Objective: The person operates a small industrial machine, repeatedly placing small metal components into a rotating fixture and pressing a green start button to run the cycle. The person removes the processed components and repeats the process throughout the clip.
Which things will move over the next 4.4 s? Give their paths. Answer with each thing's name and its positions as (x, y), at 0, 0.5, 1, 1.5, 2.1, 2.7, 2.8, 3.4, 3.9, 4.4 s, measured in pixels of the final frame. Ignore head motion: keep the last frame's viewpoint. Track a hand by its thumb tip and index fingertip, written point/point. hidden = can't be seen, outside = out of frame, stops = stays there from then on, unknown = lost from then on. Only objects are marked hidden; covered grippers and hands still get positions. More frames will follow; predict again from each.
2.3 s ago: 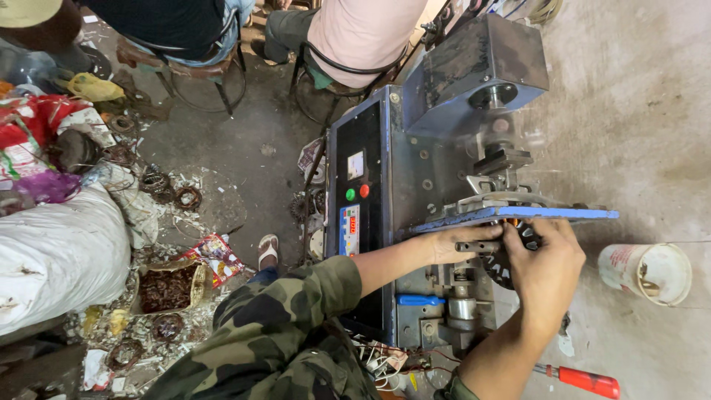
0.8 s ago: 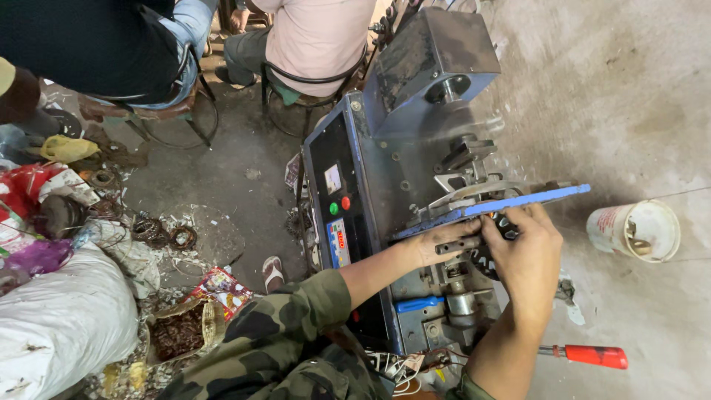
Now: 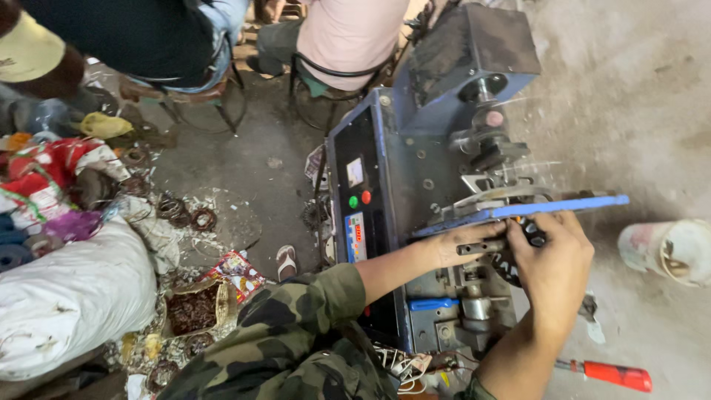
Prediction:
black slotted motor stator with steel shaft: (513, 249) (511, 247) (522, 246) (526, 244) (522, 243) (524, 242) (524, 244) (517, 256) (515, 256) (517, 265)
perforated metal winding arm with counterweight: hidden hidden (546, 105) (546, 105) (454, 157) (501, 119) (520, 130) (516, 144) stops
left hand: (499, 227)/(508, 221) (494, 234)/(505, 235) (440, 210)/(458, 207) (589, 95)/(589, 73) (569, 110)/(560, 99) (490, 80)/(490, 114) (470, 80)/(467, 111) (486, 283)/(477, 228) (495, 271)/(493, 232) (490, 275)/(503, 243)
right hand: (514, 224)/(529, 204) (514, 221)/(528, 206) (516, 223)/(525, 203) (518, 221)/(531, 203) (517, 220)/(530, 204) (519, 219)/(531, 202) (519, 219)/(532, 203) (518, 231)/(526, 209) (514, 240)/(535, 225) (509, 265)/(565, 254)

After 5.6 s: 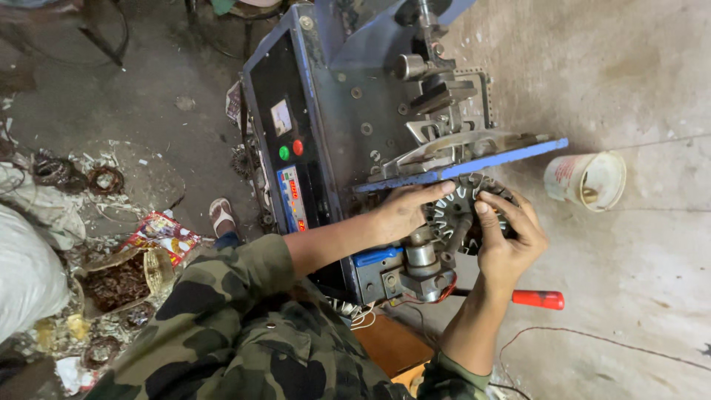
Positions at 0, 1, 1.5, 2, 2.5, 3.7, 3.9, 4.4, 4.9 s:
black slotted motor stator with steel shaft: (469, 214) (467, 207) (459, 197) (462, 194) (462, 197) (465, 191) (466, 190) (465, 191) (457, 191)
left hand: (446, 186)/(460, 185) (421, 173)/(444, 174) (353, 222)/(358, 218) (280, 199)/(285, 168) (391, 210)/(406, 194) (437, 169)/(445, 163) (433, 169)/(447, 163) (444, 169)/(451, 158) (439, 174)/(443, 169)
right hand: (478, 203)/(490, 191) (464, 176)/(475, 159) (464, 177)/(474, 158) (465, 174)/(478, 158) (461, 167)/(476, 151) stops

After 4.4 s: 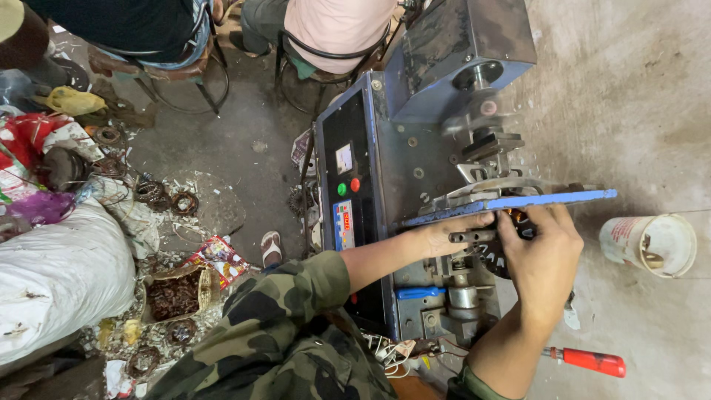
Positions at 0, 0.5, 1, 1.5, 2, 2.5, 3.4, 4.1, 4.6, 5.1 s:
left hand: (485, 220)/(492, 212) (480, 227)/(483, 223) (483, 223)/(489, 219) (466, 230)/(484, 223) (485, 224)/(493, 222) (485, 222)/(499, 214) (485, 219)/(497, 212) (487, 221)/(494, 214) (489, 224)/(500, 218) (491, 223)/(502, 217)

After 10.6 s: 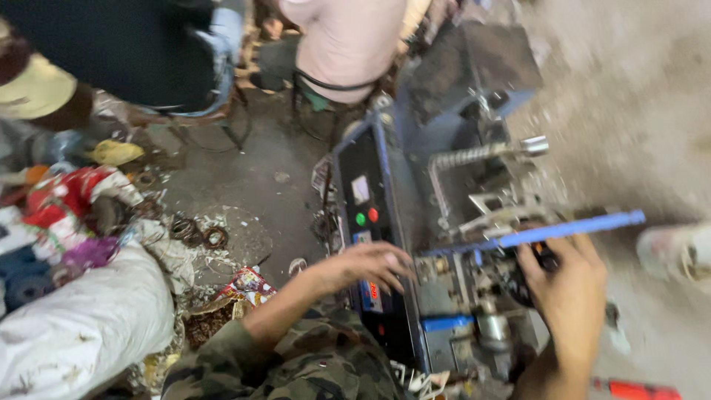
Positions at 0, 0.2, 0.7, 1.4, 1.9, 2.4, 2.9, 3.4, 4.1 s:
black slotted motor stator with steel shaft: (531, 270) (529, 259) (535, 252) (521, 255) (516, 261) (526, 277) (522, 287) (536, 288) (535, 280)
perforated metal winding arm with counterweight: (461, 159) (461, 159) (482, 146) (472, 147) stops
left hand: (394, 261)/(408, 262) (371, 213)/(381, 210) (447, 139)/(442, 111) (485, 288)/(476, 240) (498, 285)/(492, 235) (497, 289)/(513, 258) (496, 295)/(497, 251) (504, 257)/(518, 254) (496, 245)/(516, 245)
right hand: (522, 248)/(529, 227) (521, 245)/(529, 228) (519, 241)/(525, 213) (523, 239)/(532, 213) (524, 244)/(537, 219) (527, 274)/(560, 272) (517, 272)/(535, 265) (546, 275)/(560, 263) (531, 252)/(545, 243)

